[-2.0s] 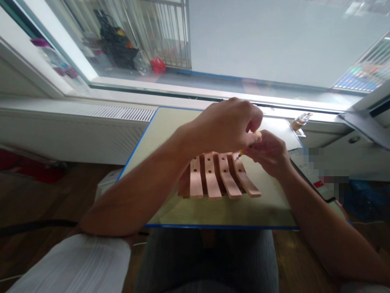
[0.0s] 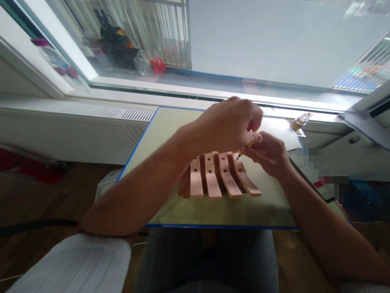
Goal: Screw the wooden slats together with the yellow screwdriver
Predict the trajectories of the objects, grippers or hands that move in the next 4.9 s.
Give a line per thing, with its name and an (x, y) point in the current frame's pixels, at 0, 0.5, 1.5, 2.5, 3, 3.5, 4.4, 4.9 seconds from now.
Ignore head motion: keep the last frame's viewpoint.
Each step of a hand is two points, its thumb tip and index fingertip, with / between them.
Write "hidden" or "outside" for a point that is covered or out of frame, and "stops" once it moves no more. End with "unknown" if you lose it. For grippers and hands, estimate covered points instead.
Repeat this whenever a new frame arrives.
yellow and black screwdriver: (247, 146) (251, 142) stops
left hand: (257, 138)/(255, 136) (253, 137)/(253, 136) (238, 153)/(244, 146) (236, 152)/(243, 146) (235, 151)/(243, 147) (237, 152)/(248, 138) (250, 147)/(251, 135) (242, 153)/(239, 142)

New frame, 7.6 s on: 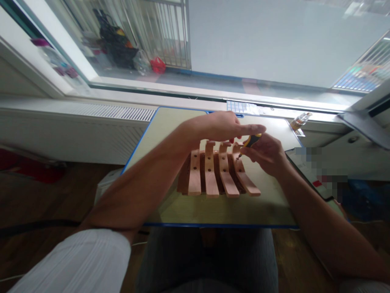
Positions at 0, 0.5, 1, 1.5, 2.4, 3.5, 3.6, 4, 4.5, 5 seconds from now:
left hand: (267, 137)/(239, 145) (267, 136)/(241, 143) (267, 136)/(239, 144) (265, 138)/(242, 144) (237, 149)/(236, 142) (226, 154)/(229, 146) stops
right hand: (240, 151)/(245, 147) (245, 150)/(243, 143) (242, 150)/(247, 145) (248, 149)/(245, 144) (244, 150)/(253, 151) (240, 151)/(250, 146) (240, 150)/(246, 143) (244, 148)/(240, 143) (241, 149)/(242, 146) (243, 148)/(243, 146)

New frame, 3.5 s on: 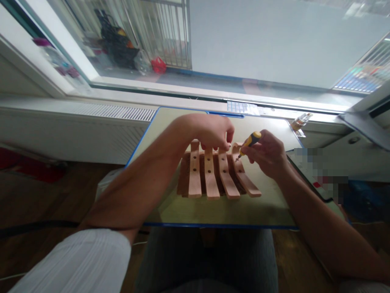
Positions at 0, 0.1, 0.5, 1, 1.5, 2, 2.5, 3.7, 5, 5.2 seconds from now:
right hand: (241, 151)/(251, 147) (241, 150)/(247, 143) (245, 148)/(241, 143) (242, 149)/(243, 146) (244, 148)/(244, 146) (244, 151)/(248, 148) (245, 148)/(244, 145) (247, 148)/(242, 144) (246, 147)/(245, 144) (243, 146)/(249, 147)

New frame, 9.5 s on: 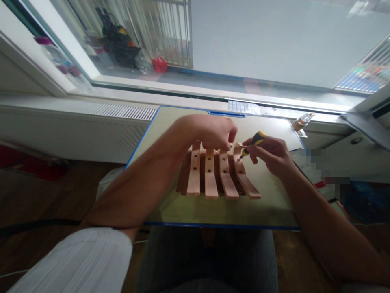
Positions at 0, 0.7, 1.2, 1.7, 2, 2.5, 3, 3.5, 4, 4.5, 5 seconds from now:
yellow and black screwdriver: (253, 142) (255, 143) (266, 138) (265, 140) (263, 139) (262, 137) (270, 148) (268, 155) (263, 157) stops
small metal screw: hidden hidden hidden (185, 147) (188, 146) (186, 127) (238, 164) (247, 169) hidden hidden hidden
left hand: (226, 155)/(231, 147) (226, 155)/(231, 147) (229, 152)/(233, 145) (184, 139)/(181, 138) (186, 148)/(186, 147) (187, 128)/(182, 128) (235, 166)/(235, 170) (242, 167)/(242, 174) (242, 172)/(247, 176) (242, 173)/(247, 180) (239, 176)/(246, 182)
right hand: (247, 148)/(244, 145) (245, 150)/(247, 147) (257, 139)/(259, 141) (258, 136)/(261, 143) (257, 136)/(259, 142) (258, 133)/(258, 141) (264, 143)/(266, 154) (262, 150)/(263, 159) (258, 153)/(259, 162) stops

